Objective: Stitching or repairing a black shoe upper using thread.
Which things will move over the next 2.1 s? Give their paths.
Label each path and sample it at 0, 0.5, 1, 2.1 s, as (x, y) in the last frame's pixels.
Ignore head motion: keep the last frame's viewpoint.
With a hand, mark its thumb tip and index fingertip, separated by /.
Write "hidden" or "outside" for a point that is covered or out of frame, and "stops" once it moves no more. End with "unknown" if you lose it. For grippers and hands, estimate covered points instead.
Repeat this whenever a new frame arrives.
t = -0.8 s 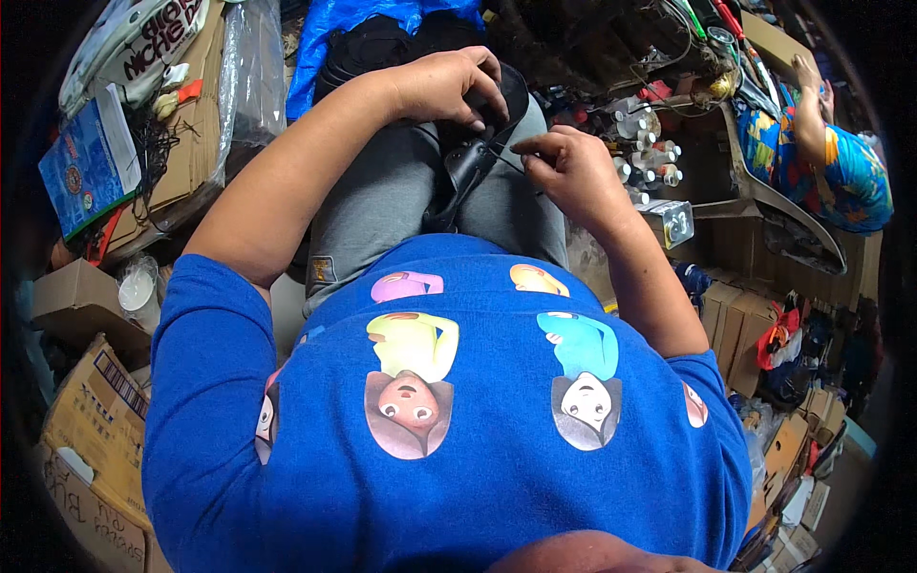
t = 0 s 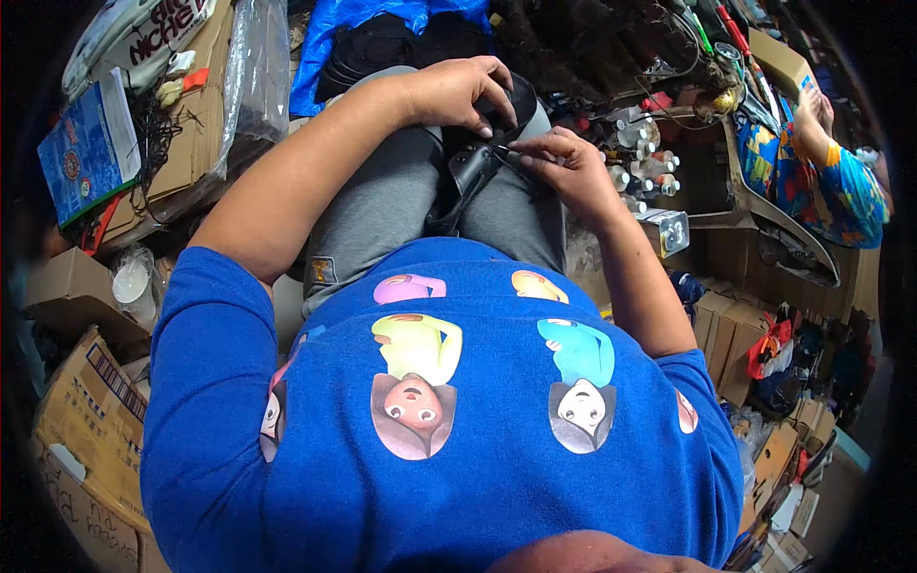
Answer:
black thread: (499, 146) (383, 114) (459, 90) (387, 82)
left hand: (480, 134)/(508, 122) (368, 56)/(367, 42) (419, 98)/(423, 82) unknown
right hand: (522, 163)/(517, 147) (522, 176)/(509, 154) stops

